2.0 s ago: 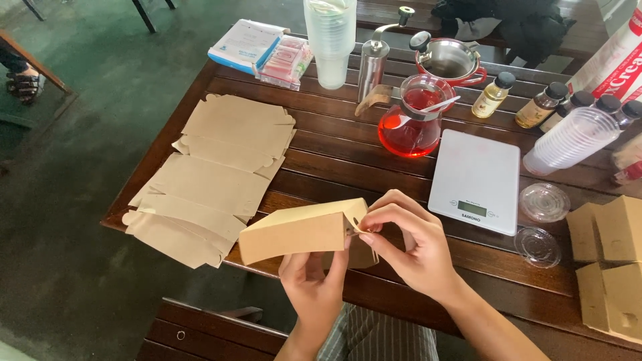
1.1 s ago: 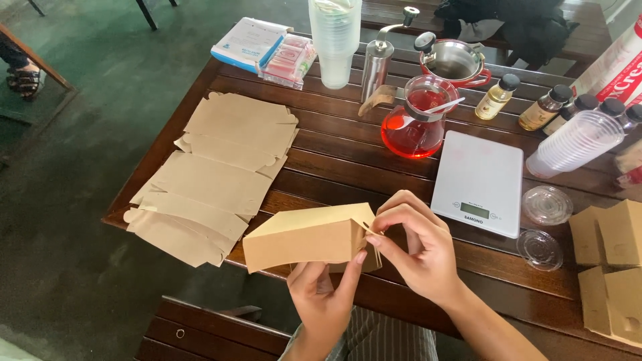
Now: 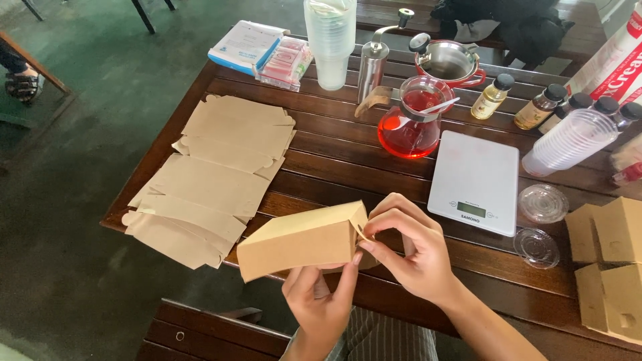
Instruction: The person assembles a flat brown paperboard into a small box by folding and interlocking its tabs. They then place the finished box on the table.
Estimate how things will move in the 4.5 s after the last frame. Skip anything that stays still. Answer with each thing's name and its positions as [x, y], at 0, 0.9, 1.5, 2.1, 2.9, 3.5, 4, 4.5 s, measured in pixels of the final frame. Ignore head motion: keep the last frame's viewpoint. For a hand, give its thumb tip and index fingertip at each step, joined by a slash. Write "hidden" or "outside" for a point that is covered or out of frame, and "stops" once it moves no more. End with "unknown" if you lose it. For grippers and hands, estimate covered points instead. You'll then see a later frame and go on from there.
brown paperboard clamshell box: [308, 243] [305, 248] [330, 261] [353, 245] [386, 235] [365, 214] [377, 229] [377, 227]
left hand: [357, 256]/[345, 265] [356, 258]/[349, 245] [371, 295]/[386, 278] [302, 268]/[248, 255] [346, 281]/[351, 280] [363, 280]/[360, 280] [344, 278]/[339, 280] [344, 266]/[341, 269]
right hand: [362, 239]/[367, 238] [359, 246]/[367, 241] [379, 227]/[402, 233] [410, 184]/[424, 185] [440, 254]/[393, 201] [369, 259]/[380, 252] [357, 264]/[352, 254] [362, 266]/[360, 250]

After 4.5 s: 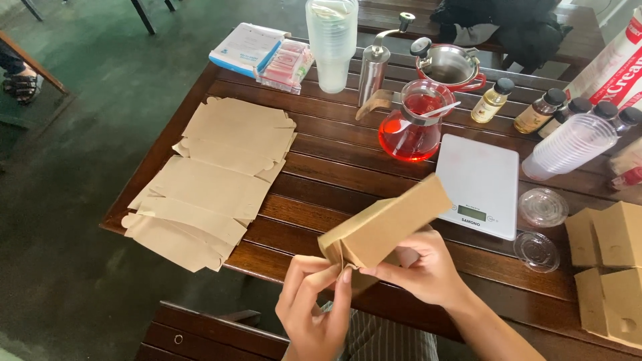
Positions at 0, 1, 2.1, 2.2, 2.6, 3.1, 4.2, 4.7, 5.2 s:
brown paperboard clamshell box: [379, 231] [387, 229] [385, 227] [385, 228] [388, 227] [387, 225] [355, 216] [359, 215] [381, 203]
left hand: [346, 270]/[343, 273] [347, 267]/[343, 267] [345, 263]/[342, 262] [345, 265]/[343, 264] [364, 275]/[352, 274] [354, 270]/[344, 253] [307, 184]/[305, 157] [323, 191]/[304, 161] [341, 203]/[339, 178]
right hand: [363, 270]/[362, 254] [365, 263]/[366, 254] [363, 264]/[361, 252] [362, 265]/[360, 253] [367, 262]/[368, 256] [365, 259]/[361, 250] [381, 235]/[380, 221] [401, 192]/[402, 148] [443, 175]/[465, 141]

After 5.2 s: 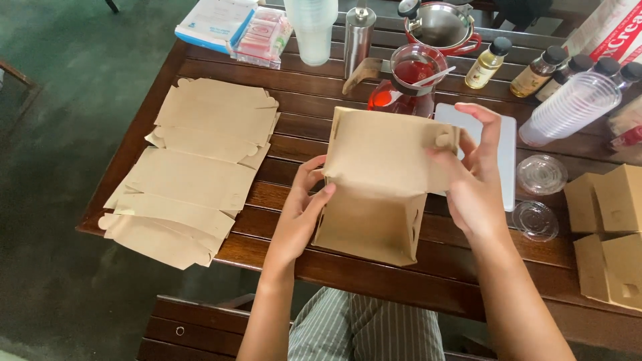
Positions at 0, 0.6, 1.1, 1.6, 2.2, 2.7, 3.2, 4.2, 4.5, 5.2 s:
brown paperboard clamshell box: [375, 183] [362, 185] [357, 194] [359, 188] [356, 190] [349, 181] stops
left hand: [332, 187]/[328, 160] [328, 186]/[306, 154] [329, 186]/[315, 156] [327, 179]/[319, 158] [318, 183]/[309, 160] [305, 175]/[299, 156] [301, 177]/[296, 159] [296, 177]/[291, 160] stops
right hand: [440, 149]/[463, 110] [362, 186]/[362, 172] [366, 187]/[355, 183] [367, 187]/[353, 179] [368, 188]/[360, 191] [369, 185]/[360, 182] [376, 176]/[373, 181] [381, 185]/[389, 201] [381, 187]/[389, 202] [381, 190]/[392, 205]

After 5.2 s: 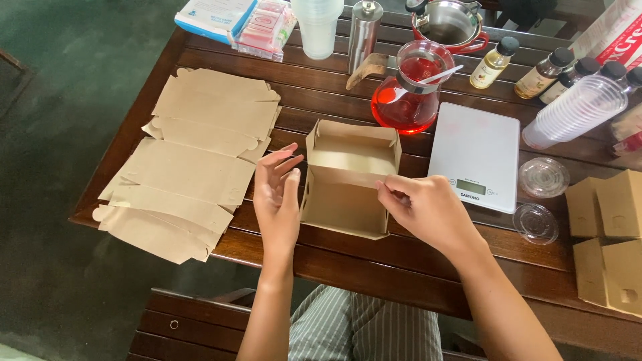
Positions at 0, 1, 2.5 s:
brown paperboard clamshell box: [350, 178] [319, 152] [319, 152]
left hand: [294, 174]/[291, 157] [263, 181]/[256, 179] [274, 181]/[271, 179]
right hand: [384, 189]/[394, 205] [359, 201]/[351, 169] [370, 196]/[365, 169]

